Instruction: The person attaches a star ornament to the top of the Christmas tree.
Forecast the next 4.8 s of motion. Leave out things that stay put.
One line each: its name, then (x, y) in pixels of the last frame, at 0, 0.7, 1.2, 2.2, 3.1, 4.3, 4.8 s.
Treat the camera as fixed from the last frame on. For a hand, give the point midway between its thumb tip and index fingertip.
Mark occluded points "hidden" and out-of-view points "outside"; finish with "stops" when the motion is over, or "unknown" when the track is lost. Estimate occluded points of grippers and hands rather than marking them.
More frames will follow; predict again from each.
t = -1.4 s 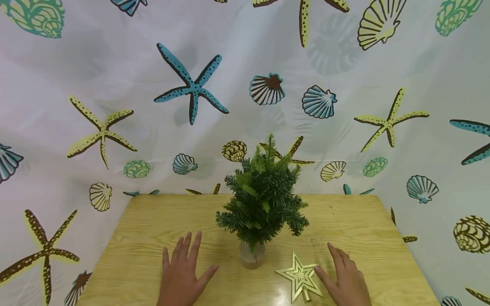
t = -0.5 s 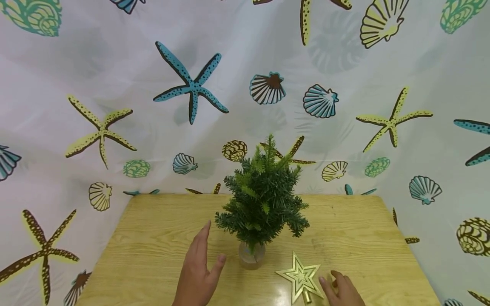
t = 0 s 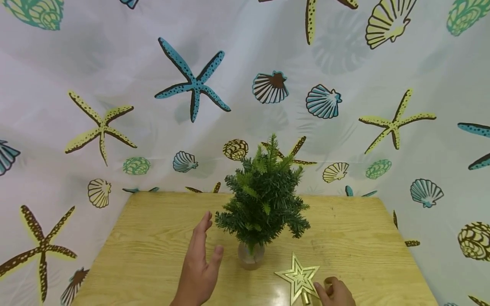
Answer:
gold star tree topper: (299, 277) (299, 277) (299, 277) (298, 278) (301, 277) (302, 260) (305, 259)
left hand: (207, 217) (213, 207) (216, 200) (225, 184) (243, 172) (256, 157) (262, 157)
right hand: (300, 269) (296, 273) (292, 274) (291, 277) (294, 281) (294, 263) (296, 263)

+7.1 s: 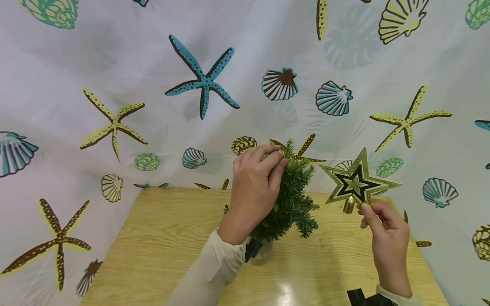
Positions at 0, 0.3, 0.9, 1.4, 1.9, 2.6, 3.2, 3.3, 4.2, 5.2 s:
gold star tree topper: (356, 184) (356, 177) (359, 163) (354, 151) (346, 133) (329, 105) (315, 88) (312, 87) (289, 94) (287, 107)
right hand: (337, 203) (339, 202) (340, 188) (335, 174) (329, 162) (311, 139) (303, 120) (301, 119) (281, 128) (280, 139)

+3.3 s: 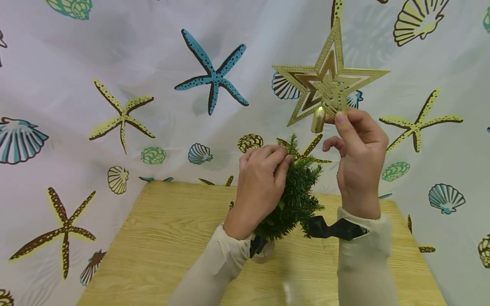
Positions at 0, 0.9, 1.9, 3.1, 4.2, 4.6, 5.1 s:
gold star tree topper: (326, 87) (301, 93) (299, 106) (299, 116) stops
left hand: (275, 160) (276, 160) (275, 161) (276, 163) (276, 154) (265, 153) (253, 167)
right hand: (313, 119) (292, 127) (291, 138) (290, 145) (288, 143) (295, 141) (298, 155)

